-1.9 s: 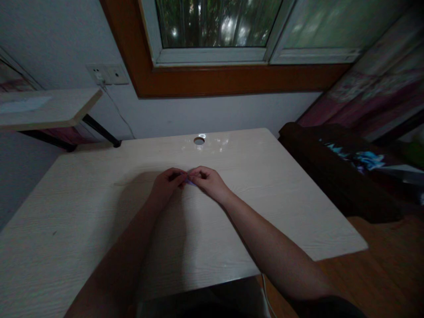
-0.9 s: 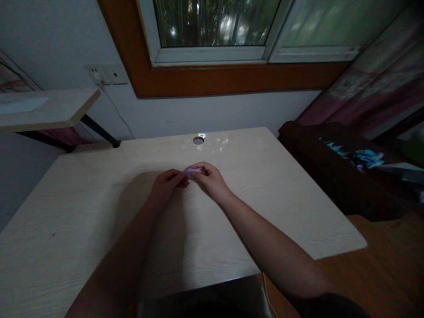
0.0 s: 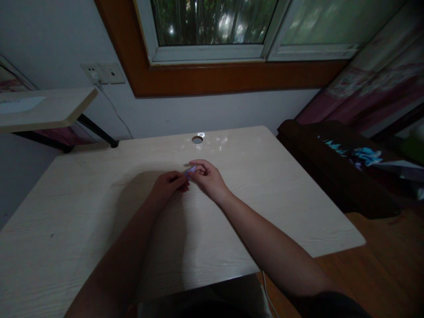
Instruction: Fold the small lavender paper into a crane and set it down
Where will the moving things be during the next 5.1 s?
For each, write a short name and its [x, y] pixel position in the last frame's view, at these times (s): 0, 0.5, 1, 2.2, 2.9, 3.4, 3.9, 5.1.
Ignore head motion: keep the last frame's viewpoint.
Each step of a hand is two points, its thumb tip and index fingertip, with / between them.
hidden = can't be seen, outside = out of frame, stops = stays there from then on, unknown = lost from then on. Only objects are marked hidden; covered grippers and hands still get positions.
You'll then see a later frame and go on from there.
right hand: [190, 174]/[190, 164] [189, 175]/[190, 165] [194, 167]/[193, 163] [196, 167]/[201, 160] [190, 173]/[194, 162] [190, 173]/[193, 162] [190, 173]/[195, 164] [189, 174]/[191, 163]

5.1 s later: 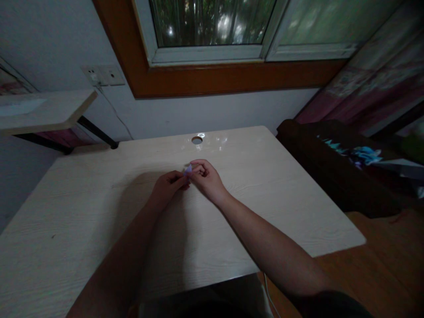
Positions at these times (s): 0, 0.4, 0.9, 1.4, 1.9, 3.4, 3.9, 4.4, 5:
left hand: [188, 178]/[187, 181] [189, 180]/[187, 184] [188, 178]/[186, 183] [187, 176]/[186, 181] [188, 178]/[187, 183] [187, 179]/[187, 184] [186, 176]/[188, 182] [184, 175]/[184, 177] [180, 172]/[181, 173]
right hand: [189, 174]/[191, 164] [188, 176]/[191, 164] [191, 172]/[195, 162] [189, 173]/[188, 174] [191, 171]/[191, 174] [192, 169]/[193, 175] [193, 168]/[193, 173] [192, 168]/[191, 172] [189, 172]/[188, 173]

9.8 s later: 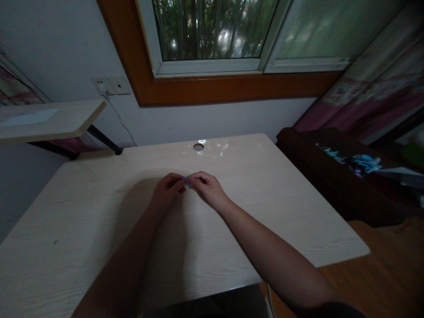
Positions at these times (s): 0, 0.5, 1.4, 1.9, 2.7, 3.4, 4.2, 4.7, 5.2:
left hand: [184, 181]/[183, 181] [182, 179]/[182, 181] [187, 185]/[185, 188] [186, 182]/[184, 188] [188, 187]/[187, 192] [188, 184]/[187, 187] [183, 180]/[182, 180] [184, 182]/[184, 180] [185, 181]/[184, 176]
right hand: [190, 180]/[189, 182] [189, 181]/[189, 181] [190, 181]/[190, 183] [194, 176]/[192, 181] [189, 182]/[189, 183] [191, 179]/[192, 182] [194, 179]/[194, 169] [194, 181]/[193, 175] [193, 185]/[190, 179]

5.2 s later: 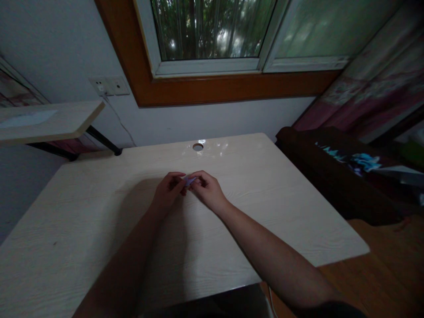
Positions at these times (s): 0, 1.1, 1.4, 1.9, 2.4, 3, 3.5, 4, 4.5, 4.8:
left hand: [185, 182]/[184, 176] [183, 181]/[179, 177] [186, 185]/[185, 182] [184, 186]/[184, 183] [182, 183]/[180, 180] [185, 187]/[185, 184] [184, 186]/[183, 183] [185, 183]/[177, 181] stops

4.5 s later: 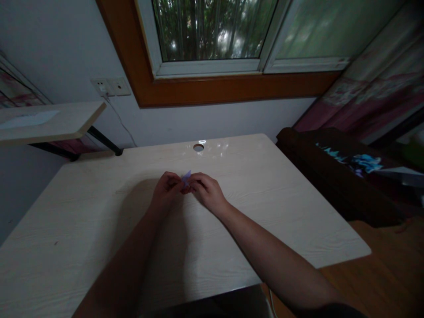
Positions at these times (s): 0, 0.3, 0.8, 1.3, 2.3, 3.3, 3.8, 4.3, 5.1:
left hand: [185, 184]/[178, 182] [184, 184]/[179, 183] [188, 188]/[183, 184] [187, 188]/[186, 186] [188, 186]/[185, 184] stops

